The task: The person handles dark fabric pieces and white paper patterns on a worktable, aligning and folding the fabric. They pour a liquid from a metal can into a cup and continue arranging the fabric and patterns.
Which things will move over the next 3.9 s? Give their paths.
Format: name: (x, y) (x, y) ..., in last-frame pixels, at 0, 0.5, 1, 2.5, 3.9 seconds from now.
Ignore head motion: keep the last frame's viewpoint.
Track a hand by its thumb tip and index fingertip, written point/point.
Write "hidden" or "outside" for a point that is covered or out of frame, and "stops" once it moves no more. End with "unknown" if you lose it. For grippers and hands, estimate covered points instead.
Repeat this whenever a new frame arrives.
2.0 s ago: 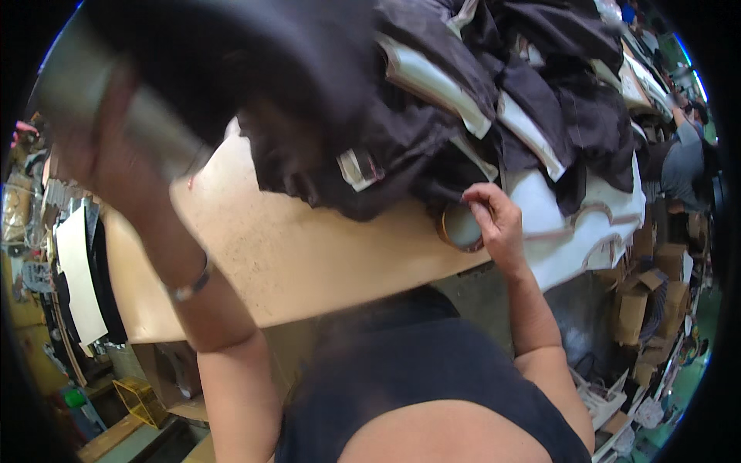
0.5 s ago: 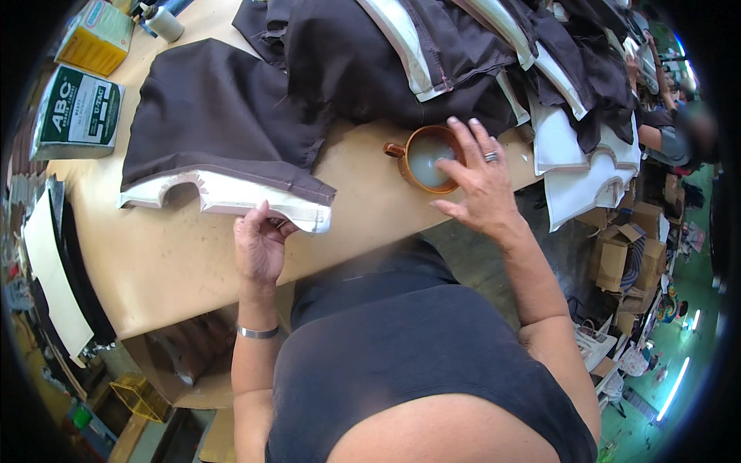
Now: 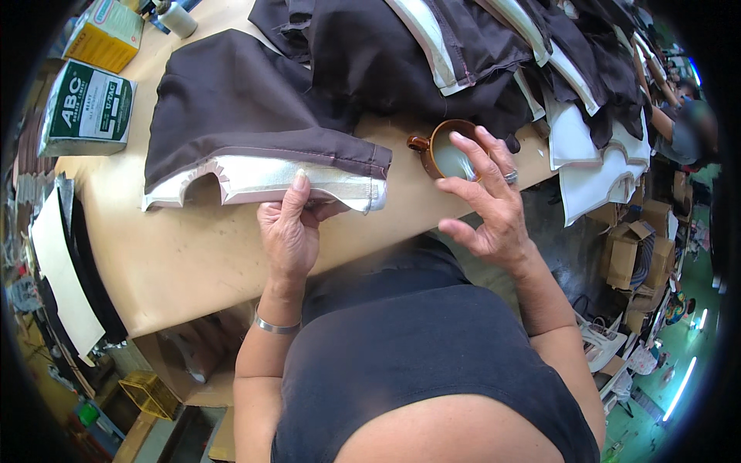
dark fabric piece with white trim: (255, 125) (241, 125) (209, 128) (175, 257) (183, 226)
left hand: (295, 178)/(314, 170) (299, 176)/(316, 166) (164, 212)/(169, 181) (279, 193)/(276, 170) (304, 189)/(298, 182)
right hand: (439, 228)/(443, 187) (402, 211)/(388, 159) (469, 202)/(474, 167) (398, 207)/(387, 163) (311, 164)/(289, 108)

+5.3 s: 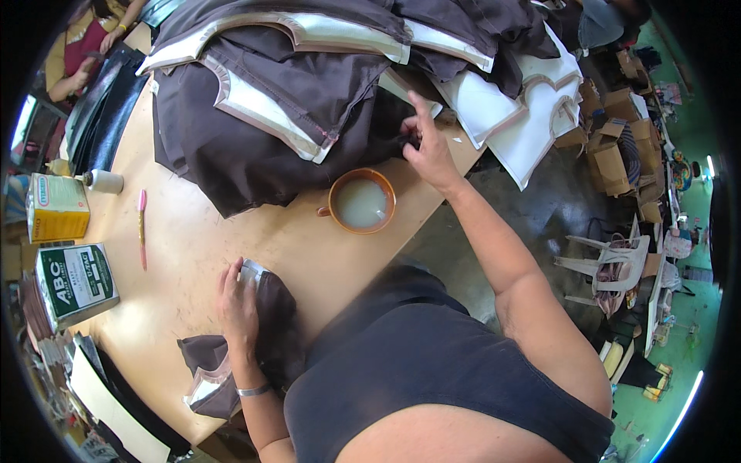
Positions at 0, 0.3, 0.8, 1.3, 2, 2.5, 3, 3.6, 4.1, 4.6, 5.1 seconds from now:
dark fabric piece with white trim: (249, 341) (243, 347) (243, 347) (243, 347) (243, 349) (234, 356) (230, 358) (230, 351) (237, 327) (142, 74) (273, 63)
black thread snips: hidden hidden hidden hidden hidden (335, 254) (297, 254) (291, 252) (283, 240) (292, 242) (292, 242)
stack of dark lined fabric pieces: (278, 122) (277, 97) (286, 106) (275, 114) (312, 142) stops
left hand: (248, 284)/(238, 262) (259, 236)/(250, 213) (293, 208)/(291, 194) (290, 197)/(280, 186) (255, 279)/(244, 277) (273, 285)/(275, 259) (275, 286)/(268, 255) (271, 288)/(259, 256) (201, 329)/(194, 311) unknown
right hand: (406, 142)/(413, 90) (363, 56)/(364, 1) (388, 117)/(383, 67) (406, 90)/(393, 59) (461, 102)/(453, 61) (326, 272)/(307, 239) (287, 266)/(278, 221) (282, 261)/(276, 224) (290, 254)/(275, 217) (501, 117)/(520, 91) (549, 78)/(571, 88)

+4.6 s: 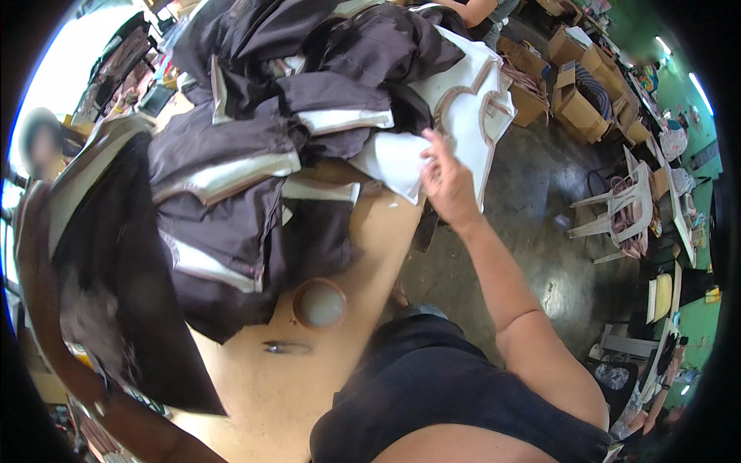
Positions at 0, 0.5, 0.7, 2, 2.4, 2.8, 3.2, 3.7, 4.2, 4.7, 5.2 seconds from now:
dark fabric piece with white trim: (122, 266) (218, 201) (217, 201) (174, 307) stops
white sewn panel with brown edging: (472, 116) (465, 128) (466, 120) (131, 429) (221, 411) (240, 416) (234, 412) (239, 414) (232, 416) stops
black thread snips: (286, 347) (286, 347) (286, 347) (286, 347) (286, 347) (286, 347) (286, 347) (279, 344) (283, 348) (287, 352) (278, 366)
left hand: (55, 236)/(51, 203) (211, 183)/(193, 162) (209, 178)/(192, 159) (141, 434)/(105, 446) outside/(219, 457) (299, 429)/(286, 421) (290, 398)/(279, 393) (291, 383)/(284, 375) (274, 388)/(270, 370) (270, 388)/(255, 365) (271, 384)/(252, 367)
right hand: (421, 168)/(427, 133) (471, 82)/(499, 78) (469, 60)/(498, 47) unknown

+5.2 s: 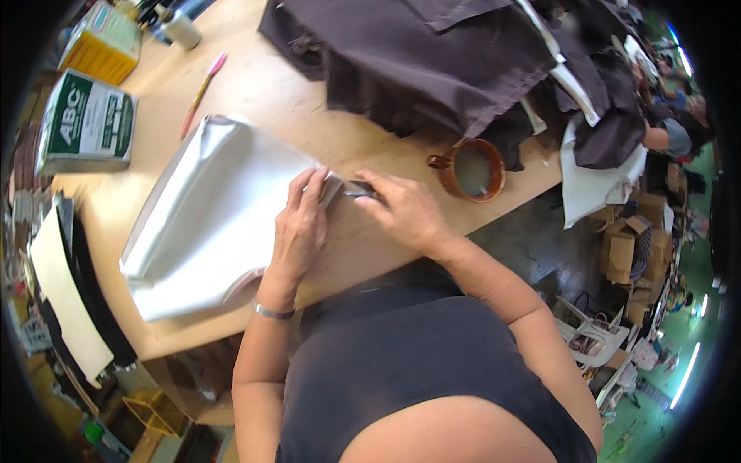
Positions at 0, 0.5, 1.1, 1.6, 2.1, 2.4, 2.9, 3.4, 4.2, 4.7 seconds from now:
white sewn panel with brown edging: (220, 214) (218, 213) (225, 214) (241, 215) (219, 213) (215, 215) (222, 215) (235, 212) (227, 220) (224, 217)
black thread snips: (364, 189) (345, 182) (384, 184) (383, 161) (404, 162) stops
left hand: (315, 204)/(325, 168) (320, 204)/(328, 165) (333, 217)/(340, 180) (329, 221)/(331, 189) (321, 219)/(322, 201) (309, 224)/(305, 218) (298, 235)/(301, 214) (305, 223)/(311, 206) (283, 242)/(309, 219) (283, 240)/(310, 215)
right hand: (360, 199)/(363, 174) (344, 192)/(351, 171) (375, 188)/(381, 158) (371, 177)/(374, 141) (332, 211)/(310, 177) (328, 212)/(302, 183) (326, 230)/(299, 201) (470, 203)/(477, 169) (388, 231)/(351, 216) (386, 234)/(349, 224)

